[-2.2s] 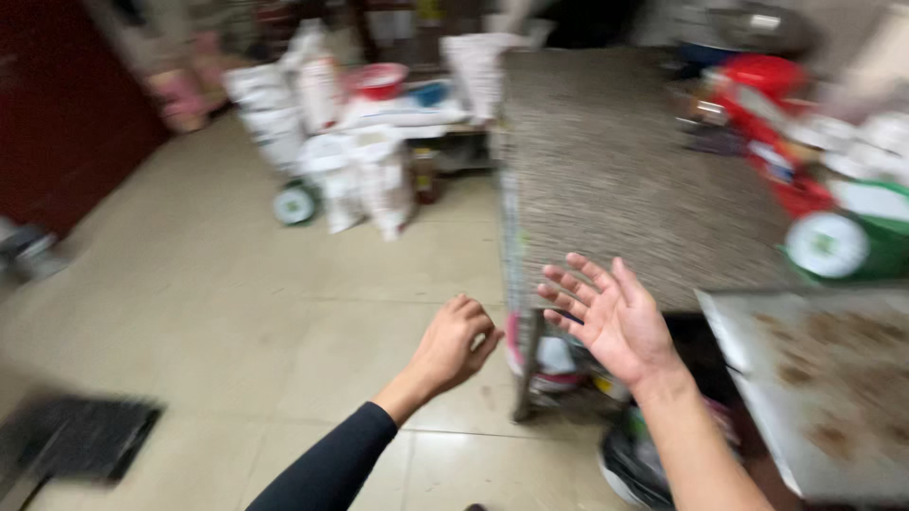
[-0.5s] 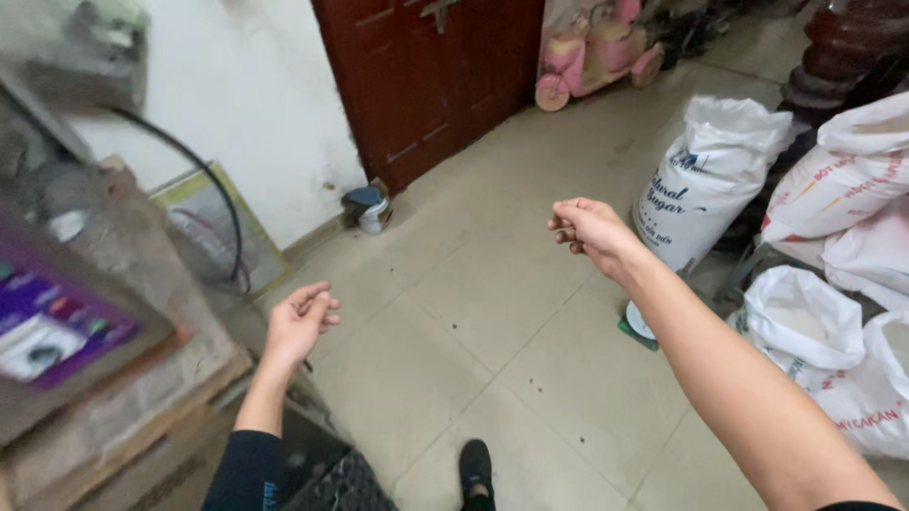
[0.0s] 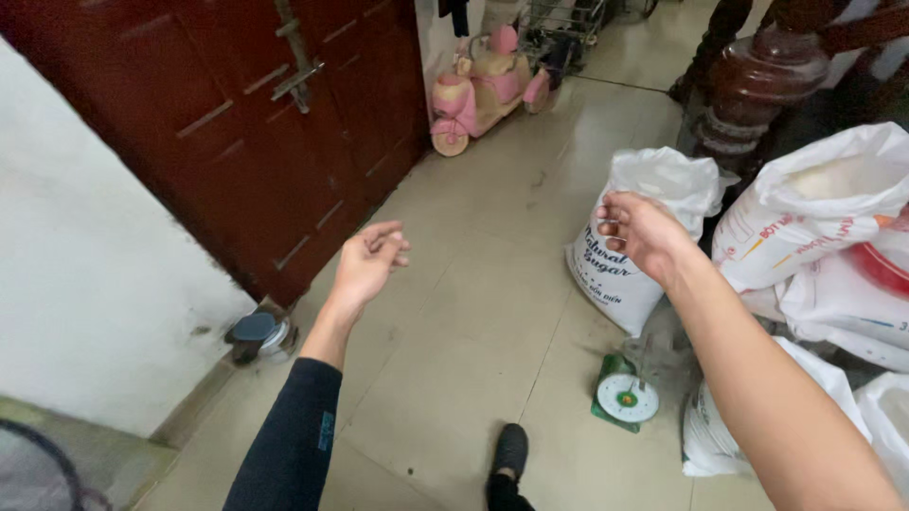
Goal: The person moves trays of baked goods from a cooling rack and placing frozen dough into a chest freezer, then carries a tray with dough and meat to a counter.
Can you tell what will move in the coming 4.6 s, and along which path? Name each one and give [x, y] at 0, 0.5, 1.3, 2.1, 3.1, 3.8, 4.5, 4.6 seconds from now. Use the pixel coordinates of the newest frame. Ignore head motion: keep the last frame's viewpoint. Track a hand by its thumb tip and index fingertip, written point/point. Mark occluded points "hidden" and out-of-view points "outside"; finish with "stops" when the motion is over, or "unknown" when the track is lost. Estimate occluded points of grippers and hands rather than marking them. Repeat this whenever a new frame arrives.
left hand: [396, 237]/[400, 227] [419, 105]/[422, 106] outside outside outside outside outside outside
right hand: [610, 199]/[608, 205] [622, 67]/[619, 72] outside/[731, 1] outside outside outside outside outside

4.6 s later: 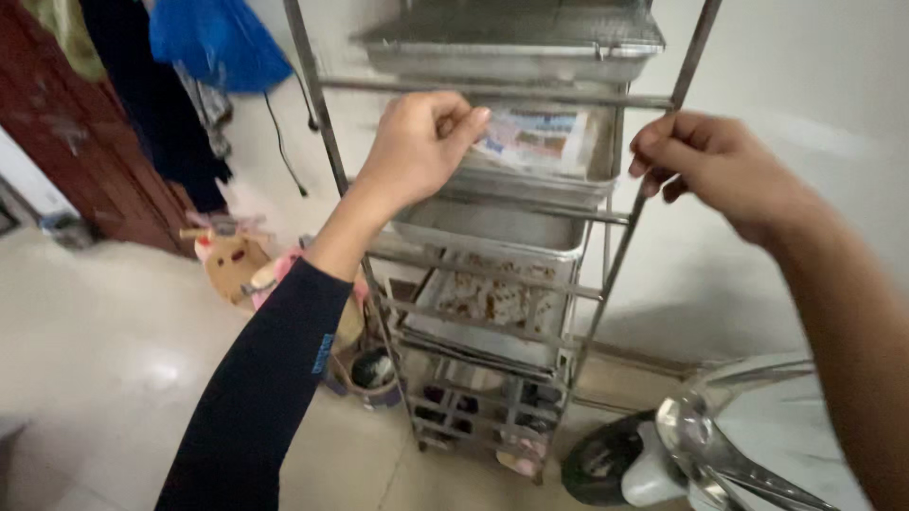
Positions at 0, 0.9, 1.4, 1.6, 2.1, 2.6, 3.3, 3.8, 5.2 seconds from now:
left hand: [489, 113]/[468, 134] [451, 395]/[455, 387] [468, 368]/[460, 356] [466, 359]/[465, 354] [460, 364]/[462, 356] [451, 383]/[457, 384] [509, 174]/[515, 163] [864, 402]/outside unknown
right hand: [648, 145]/[641, 160] [598, 393]/[585, 391] [564, 408]/[554, 402] [568, 401]/[562, 398] [558, 397]/[546, 401] [515, 348]/[500, 351] [611, 199]/[588, 188] [879, 265]/[718, 237] unknown

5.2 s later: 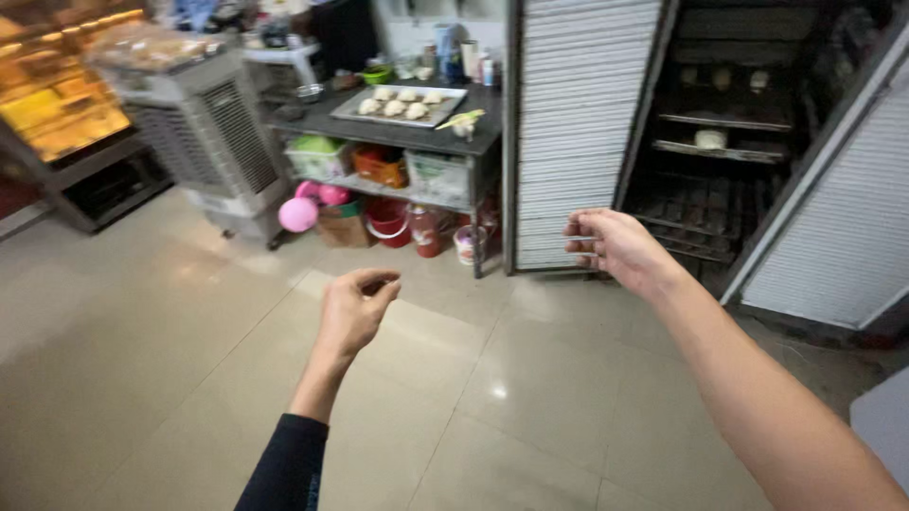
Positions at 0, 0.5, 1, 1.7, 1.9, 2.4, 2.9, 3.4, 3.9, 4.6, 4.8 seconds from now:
white ribbed cabinet door: [575, 135] [575, 135] [718, 104] [755, 90] [860, 113] outside outside stops
stainless steel cabinet door: hidden hidden [697, 24] [697, 24] [697, 24] [697, 24] [697, 24] [836, 28] [833, 23] outside [821, 2]
left hand: [394, 285]/[394, 276] [509, 154]/[508, 136] [639, 101]/[621, 93] [712, 95]/[720, 93] [792, 111]/[809, 106] [791, 120]/[789, 115] [709, 98]/[704, 103] [718, 136]/[706, 139] [700, 123]/[692, 125] [740, 52]/[735, 61] [741, 55]/[739, 63]
right hand: [583, 215]/[571, 224] [617, 137]/[609, 144] [732, 112]/[724, 119] [770, 93]/[762, 106] [880, 107]/[858, 115] outside [824, 73]/[833, 75] [798, 73]/[787, 81] [798, 71]/[788, 81] [813, 45]/[802, 55] [812, 26]/[802, 33]

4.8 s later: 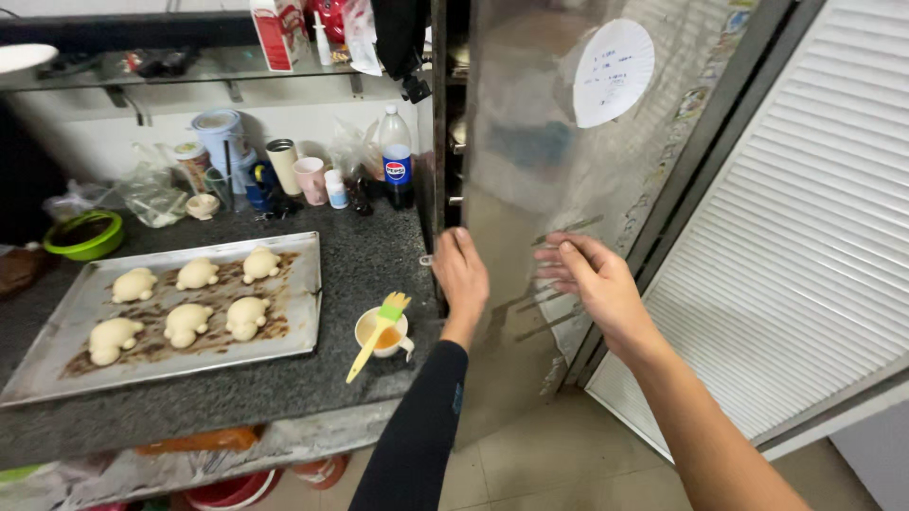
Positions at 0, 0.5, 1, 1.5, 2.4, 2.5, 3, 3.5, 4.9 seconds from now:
white ribbed cabinet door: [781, 248] [781, 248] [781, 248] [781, 248] [781, 248] [781, 248] [781, 248] [781, 248] outside
stainless steel cabinet door: [568, 206] [628, 244] [759, 244] outside outside outside outside [651, 153] hidden
left hand: [463, 233]/[462, 233] [594, 333]/[592, 318] [593, 352]/[583, 321] [666, 239]/[652, 215] [657, 132]/[655, 141] [646, 135]/[644, 148] [665, 196]/[666, 197] [645, 168]/[636, 133] [838, 257]/[812, 193]
right hand: [566, 248]/[549, 239] [601, 264]/[632, 233] [790, 303]/outside [907, 276]/outside outside outside outside [777, 154]/[697, 166] outside

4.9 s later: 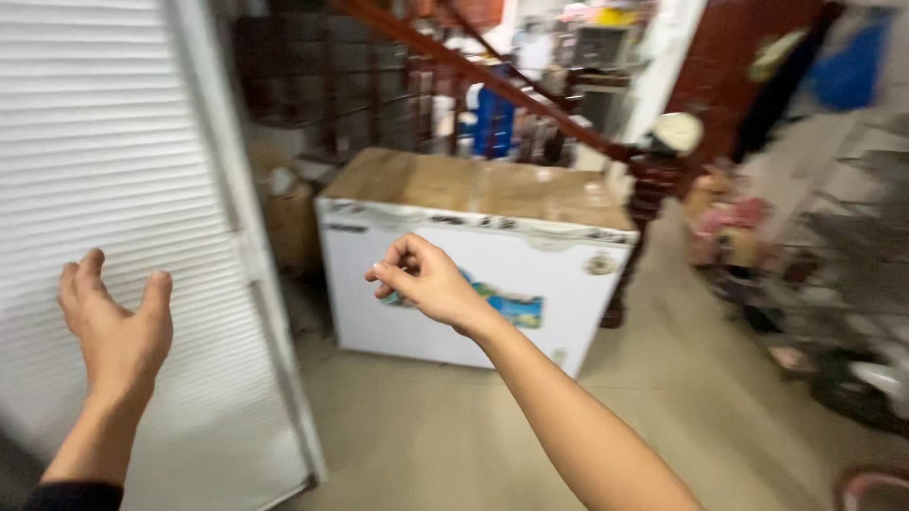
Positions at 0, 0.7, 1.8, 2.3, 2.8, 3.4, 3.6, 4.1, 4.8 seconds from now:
white ribbed cabinet door: [149, 227] [233, 261] hidden hidden hidden hidden hidden hidden hidden
left hand: [162, 276]/[90, 252] [263, 198]/[212, 171] [847, 50]/[849, 32] outside outside outside outside outside outside
right hand: [379, 267]/[388, 266] [441, 176]/[431, 175] outside outside outside outside outside outside outside

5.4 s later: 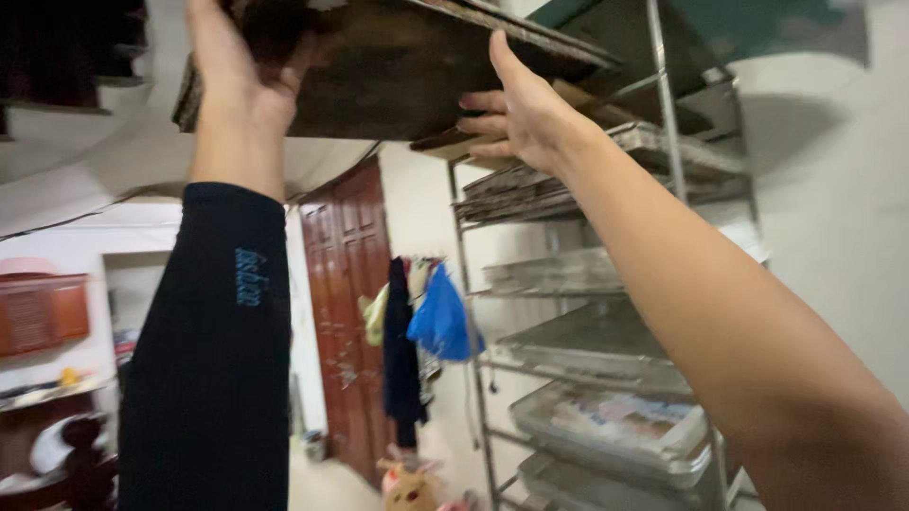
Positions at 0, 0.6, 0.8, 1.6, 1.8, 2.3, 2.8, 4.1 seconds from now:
newspaper-lined baking tray: [384, 64] [100, 267] [34, 336] [272, 411] [288, 415] [304, 421] [283, 421] [160, 365]
left hand: outside [58, 233]/[60, 234] [93, 341]/[9, 328] [140, 502]/[164, 500] [83, 510]/[98, 509] [202, 472]/[201, 505] [198, 448]/[196, 483] [117, 373]/[123, 388]
right hand: [500, 39]/[498, 55] [272, 202]/[235, 244] [252, 300]/[230, 317] [355, 405]/[351, 412] [363, 408]/[361, 417] [380, 410]/[380, 413] [354, 405]/[351, 415] [215, 353]/[213, 357]

